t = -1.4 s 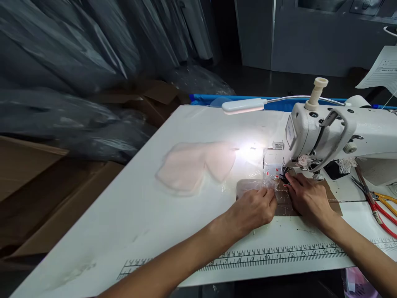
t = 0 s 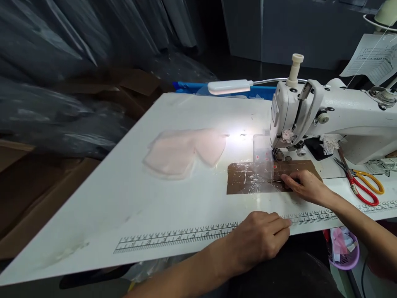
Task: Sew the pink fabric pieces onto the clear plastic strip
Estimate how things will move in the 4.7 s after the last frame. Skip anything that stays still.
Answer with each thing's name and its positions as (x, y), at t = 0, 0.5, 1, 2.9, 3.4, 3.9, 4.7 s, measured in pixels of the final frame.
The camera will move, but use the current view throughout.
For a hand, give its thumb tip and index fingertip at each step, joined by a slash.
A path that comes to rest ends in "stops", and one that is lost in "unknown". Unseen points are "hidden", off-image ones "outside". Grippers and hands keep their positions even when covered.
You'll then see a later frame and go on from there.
blue thread snips: (281, 181) (284, 182) (282, 182) (318, 166) stops
sheer pale pink fabric piece: (261, 174) (261, 174) (261, 174) (246, 169) (244, 169) (241, 169) (251, 176)
left hand: (285, 228)/(285, 234) (285, 229)/(287, 233) (287, 228)/(290, 232) (267, 153)/(266, 157) unknown

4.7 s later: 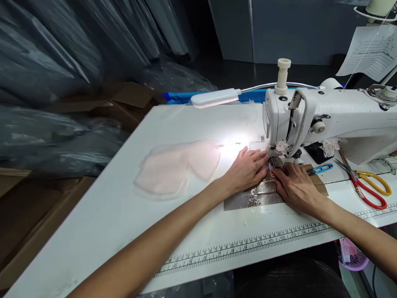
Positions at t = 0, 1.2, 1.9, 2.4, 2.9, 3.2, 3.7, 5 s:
sheer pale pink fabric piece: (249, 187) (248, 188) (241, 184) (249, 191) (254, 187) (264, 185) stops
left hand: (266, 167)/(269, 162) (260, 167)/(269, 167) (253, 155)/(251, 153) (262, 223)/(265, 203) (273, 203)/(270, 200) (264, 186)/(273, 191) (270, 183)/(267, 172) (272, 185)/(270, 173)

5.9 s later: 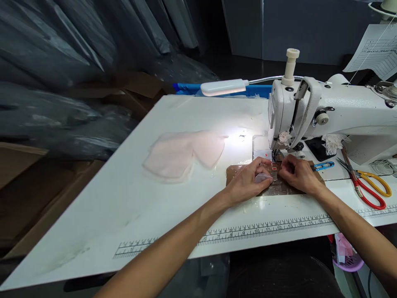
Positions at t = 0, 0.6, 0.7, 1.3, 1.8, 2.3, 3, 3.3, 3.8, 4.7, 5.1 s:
sheer pale pink fabric piece: (264, 177) (266, 177) (265, 178) (260, 179) (262, 182) (263, 189) (257, 196) (255, 181) (261, 186) (271, 184) (266, 176)
left hand: (271, 179)/(271, 166) (272, 178)/(273, 166) (274, 178)/(273, 167) (267, 181)/(268, 184) (264, 178)/(263, 179) (259, 178)/(256, 185) (251, 186)/(257, 190) (234, 175)/(238, 175) (257, 188)/(256, 182) (269, 174)/(270, 169) (276, 192)/(268, 179)
right hand: (280, 172)/(282, 173) (278, 174)/(281, 175) (280, 172)/(283, 174) (294, 180)/(297, 178) (289, 184)/(292, 193) (287, 172)/(291, 184) (266, 205)/(268, 214) (293, 172)/(289, 180) (288, 181)/(286, 187) (273, 171)/(275, 175) (296, 171)/(296, 176)

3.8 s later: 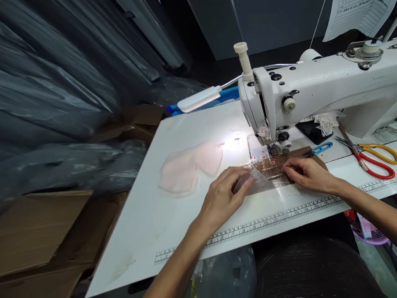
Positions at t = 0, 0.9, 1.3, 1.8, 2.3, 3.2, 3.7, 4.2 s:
sheer pale pink fabric piece: (259, 180) (270, 177) (264, 170) (261, 165) (259, 164) (256, 172) (261, 170) (260, 171)
left hand: (255, 183)/(254, 179) (265, 168)/(266, 162) (276, 183)/(267, 172) (272, 174)/(271, 178) (271, 171)/(267, 170) (281, 193)/(277, 199) (269, 190)/(272, 184) (273, 174)/(272, 178)
right hand: (284, 170)/(285, 176) (270, 164)/(273, 167) (285, 160)/(289, 164) (273, 166)/(277, 173) (295, 260)/(298, 264) (276, 168)/(266, 169) (282, 164)/(273, 166) (279, 174)/(281, 173)

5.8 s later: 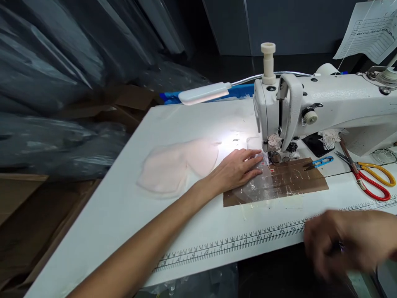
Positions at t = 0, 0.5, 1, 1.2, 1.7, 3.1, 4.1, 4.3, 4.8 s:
sheer pale pink fabric piece: (257, 182) (262, 180) (263, 180) (263, 180) (261, 179) (261, 176) stops
left hand: (260, 169)/(262, 159) (263, 203)/(264, 201) (264, 198)/(265, 199) (264, 197)/(264, 198) (263, 198)/(264, 198) (265, 170)/(266, 161) (265, 171)/(268, 160) (267, 171)/(267, 160) (266, 178)/(268, 173)
right hand: (317, 260)/(321, 272) (280, 172)/(266, 169) (280, 173)/(266, 171) (280, 173)/(267, 172) (282, 179)/(268, 181) (281, 177)/(269, 173) stops

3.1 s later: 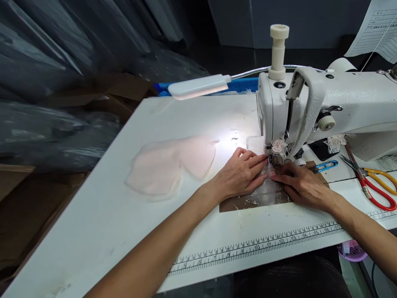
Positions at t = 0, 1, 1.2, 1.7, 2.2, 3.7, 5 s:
sheer pale pink fabric piece: (262, 180) (263, 182) (263, 182) (264, 180) (262, 179) (266, 173) (266, 175)
left hand: (267, 174)/(268, 164) (267, 174)/(270, 163) (268, 175)/(269, 163) (267, 182)/(269, 176) (266, 177)/(268, 168) (270, 181)/(272, 183) (272, 179)/(274, 181)
right hand: (284, 182)/(270, 177) (284, 181)/(271, 179) (285, 181)/(271, 179) (284, 181)/(271, 177) (283, 180)/(269, 177) (284, 170)/(275, 167) (286, 170)/(274, 167)

